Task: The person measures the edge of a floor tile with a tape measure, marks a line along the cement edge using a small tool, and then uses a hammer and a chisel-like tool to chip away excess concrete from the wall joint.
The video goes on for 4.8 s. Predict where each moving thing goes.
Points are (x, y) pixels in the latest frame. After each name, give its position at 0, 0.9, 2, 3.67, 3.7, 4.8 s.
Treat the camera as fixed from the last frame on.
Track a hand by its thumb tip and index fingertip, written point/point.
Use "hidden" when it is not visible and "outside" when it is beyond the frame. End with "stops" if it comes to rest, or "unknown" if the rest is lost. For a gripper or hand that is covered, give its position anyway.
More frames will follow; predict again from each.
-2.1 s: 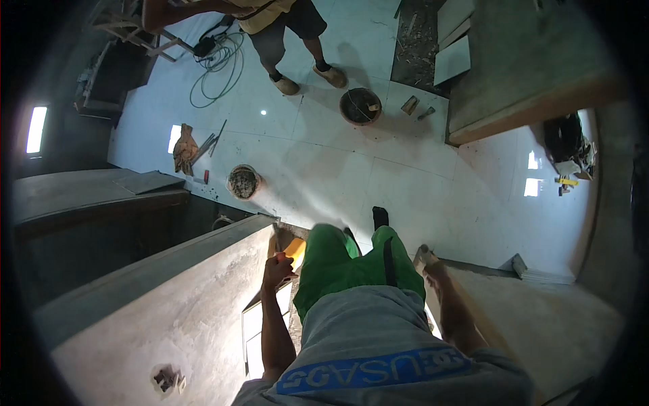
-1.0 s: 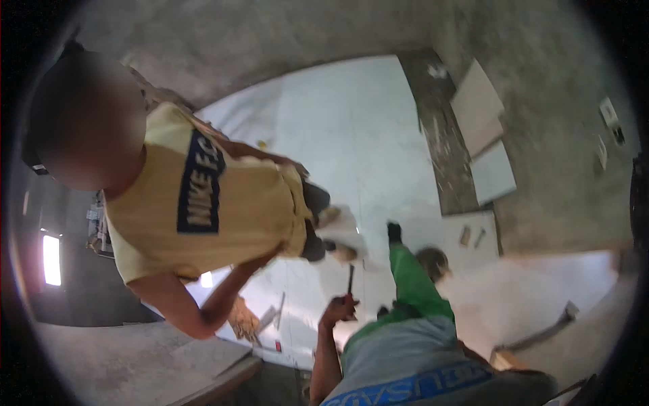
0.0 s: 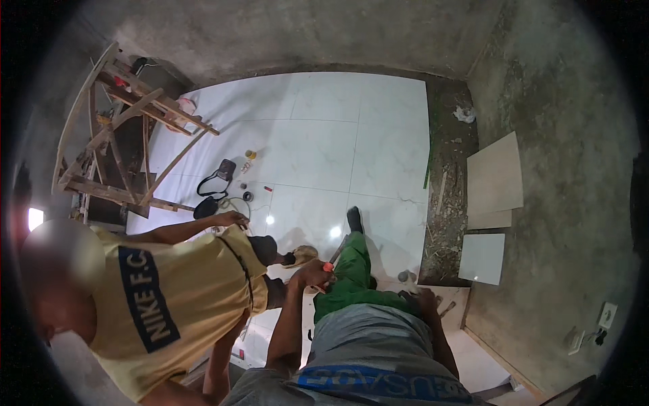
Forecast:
chisel with orange grip and guard: (329, 266) (337, 173) (352, 57) (406, 84) (399, 82) (361, 75)
ball-peen hammer with wooden handle: (412, 296) (407, 158) (412, 56) (437, 80) (434, 81) (441, 88)
left hand: (334, 279)/(329, 281) (337, 169)/(338, 173) (355, 48)/(353, 50) (401, 81)/(399, 81) (400, 79)/(399, 80) (365, 71)/(361, 75)
right hand: (406, 295)/(414, 295) (406, 163)/(414, 165) (413, 56)/(412, 56) (438, 81)/(438, 80) (438, 81)/(438, 80) (446, 87)/(445, 86)

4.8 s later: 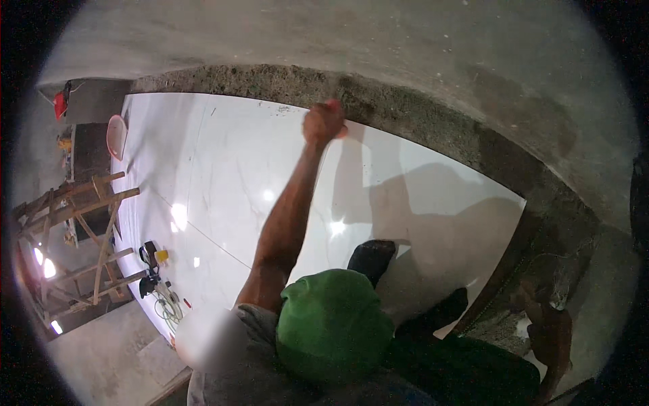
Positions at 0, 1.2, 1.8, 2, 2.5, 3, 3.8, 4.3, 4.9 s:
chisel with orange grip and guard: (334, 105) (297, 102) (267, 96) (271, 100) (253, 137) (301, 175) (289, 170) stops
ball-peen hammer with wooden handle: (531, 304) (540, 297) (539, 311) (538, 316) (540, 308) (540, 308) (541, 307) hidden hidden
left hand: (337, 106)/(328, 112) (304, 108)/(301, 110) (266, 94)/(261, 105) (275, 103)/(270, 109) (257, 138)/(259, 144) (302, 190)/(306, 181) (276, 90)/(254, 90) (234, 119)/(220, 119) (224, 115)/(202, 124)
right hand: (539, 323)/(543, 308) (545, 320)/(550, 303) (542, 331)/(548, 316) (541, 335)/(547, 324) (544, 328)/(549, 318) (547, 322)/(546, 308) (548, 322)/(547, 312) (549, 309)/(548, 290) (551, 310)/(552, 290)

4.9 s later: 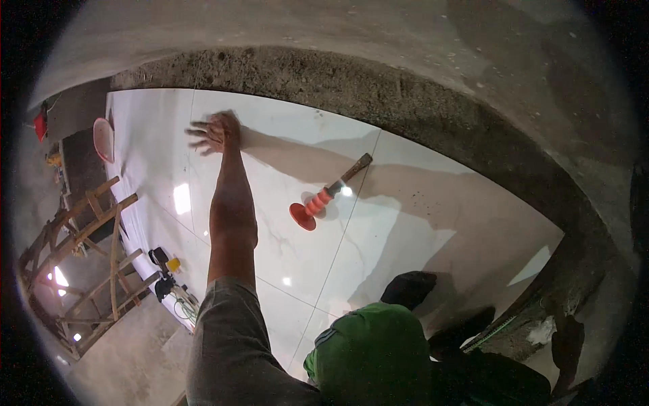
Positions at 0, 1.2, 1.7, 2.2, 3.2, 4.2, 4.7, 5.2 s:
chisel with orange grip and guard: (330, 191) (330, 191) (330, 191) (330, 191) (330, 191) (302, 215) (526, 216) (560, 235)
ball-peen hammer with wooden handle: hidden (548, 350) hidden hidden (560, 334) (552, 348) (543, 309) (528, 313)
left hand: (217, 111)/(191, 125) (442, 169)/(424, 134) (392, 152)/(366, 127) (402, 133)/(375, 109) (399, 156)/(388, 129) (305, 213)/(300, 210) (513, 196)/(484, 190) (555, 228)/(546, 225)
right hand: (560, 336)/(565, 318) (551, 364)/(561, 351) (558, 335)/(566, 318) (564, 318)/(568, 305) (562, 342)/(561, 334) (551, 355)/(560, 342) (545, 314)/(553, 307) (519, 325)/(534, 306)

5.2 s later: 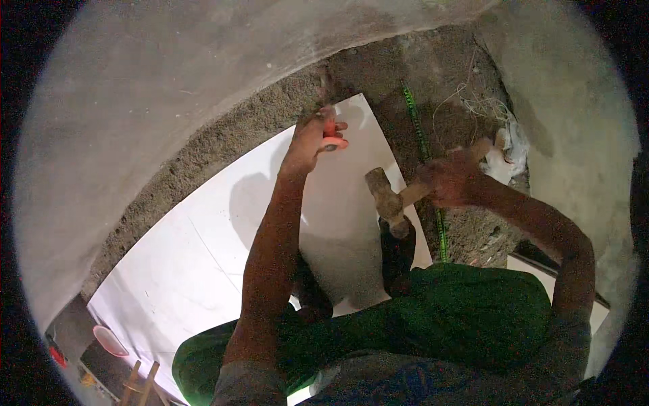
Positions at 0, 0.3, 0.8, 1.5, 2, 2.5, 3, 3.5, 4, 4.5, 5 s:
chisel with orange grip and guard: (329, 114) (340, 95) (360, 90) (357, 82) (350, 79) (343, 93) (337, 91) (340, 89) (338, 86) (337, 83) (327, 81)
ball-peen hammer with wooden handle: (422, 187) (413, 180) (408, 191) (414, 155) (408, 163) (405, 174) (401, 181) (397, 145) (398, 187) (400, 151) (384, 145)
left hand: (335, 113)/(340, 119) (343, 99)/(346, 102) (343, 100)/(349, 101) (344, 89)/(353, 90) (336, 86)/(348, 88) (328, 102)/(340, 103) (328, 99)/(335, 99) (334, 92)/(340, 93) (338, 94)/(340, 95) (331, 91)/(336, 89) (319, 89)/(329, 84)
right hand: (430, 204)/(415, 176) (425, 192)/(410, 162) (418, 207)/(403, 181) (422, 168)/(403, 150) (412, 167)/(404, 135) (416, 186)/(398, 156) (408, 189)/(399, 167) (406, 159)/(401, 141) (399, 187)/(392, 174) (398, 159)/(388, 145) (400, 158)/(394, 140)

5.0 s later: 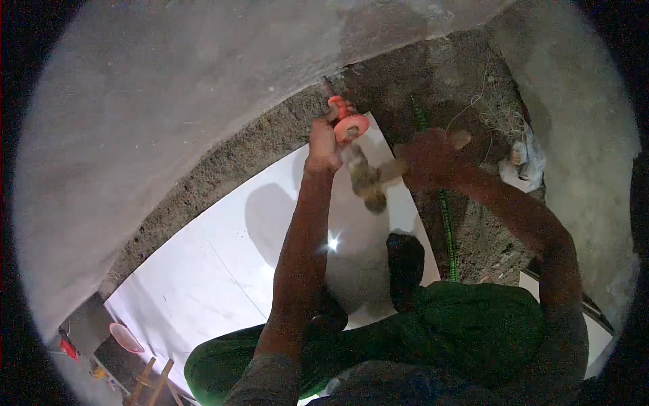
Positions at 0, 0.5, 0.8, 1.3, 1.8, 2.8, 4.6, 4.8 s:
chisel with orange grip and guard: (338, 106) (371, 118) (326, 129) (328, 125) (327, 123) (317, 126) (295, 141) (294, 142)
ball-peen hammer with wooden handle: (400, 165) (412, 204) (415, 207) (398, 219) (399, 225) (396, 215) (380, 205) (379, 229)
left hand: (334, 107)/(344, 101) (381, 134)/(384, 122) (328, 124)/(335, 128) (324, 127)/(335, 124) (321, 125)/(334, 118) (310, 125)/(324, 125) (292, 141)/(306, 138) (288, 142)/(300, 138)
right hand: (415, 180)/(410, 161) (429, 218)/(420, 196) (425, 214)/(413, 192) (404, 223)/(401, 207) (399, 222)/(389, 205) (411, 222)/(400, 200) (395, 203)/(382, 186) (384, 232)/(373, 214)

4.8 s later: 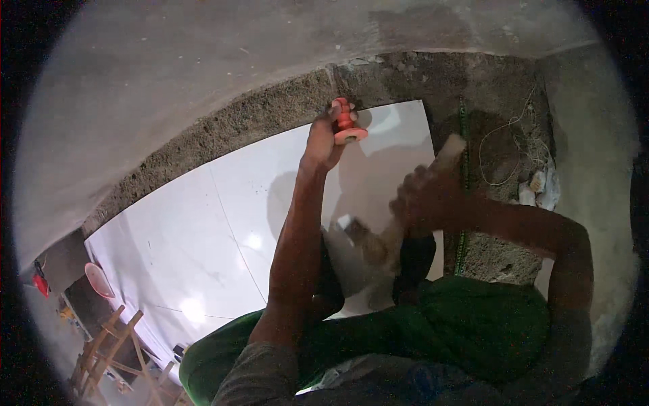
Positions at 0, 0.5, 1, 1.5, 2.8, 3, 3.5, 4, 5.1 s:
chisel with orange grip and guard: (341, 106) (344, 101) (344, 92) (323, 108) (330, 104) (334, 108) (336, 92) (345, 108) (355, 97)
ball-peen hammer with wooden handle: (408, 213) (408, 221) (400, 145) (394, 205) (401, 187) (406, 193) (390, 144) (411, 176) (407, 145)
left hand: (335, 104)/(347, 104) (336, 92)/(347, 96) (342, 93)/(354, 96) (320, 112)/(330, 108) (325, 103)/(335, 100) (327, 106)/(339, 102) (330, 94)/(344, 95) (336, 109)/(350, 106) (348, 100)/(361, 97)
right hand: (412, 217)/(405, 197) (406, 226)/(398, 210) (415, 162)/(415, 146) (401, 210)/(395, 193) (412, 191)/(402, 172) (416, 195)/(409, 179) (400, 157)/(391, 131) (422, 179)/(416, 159) (417, 154)/(411, 133)

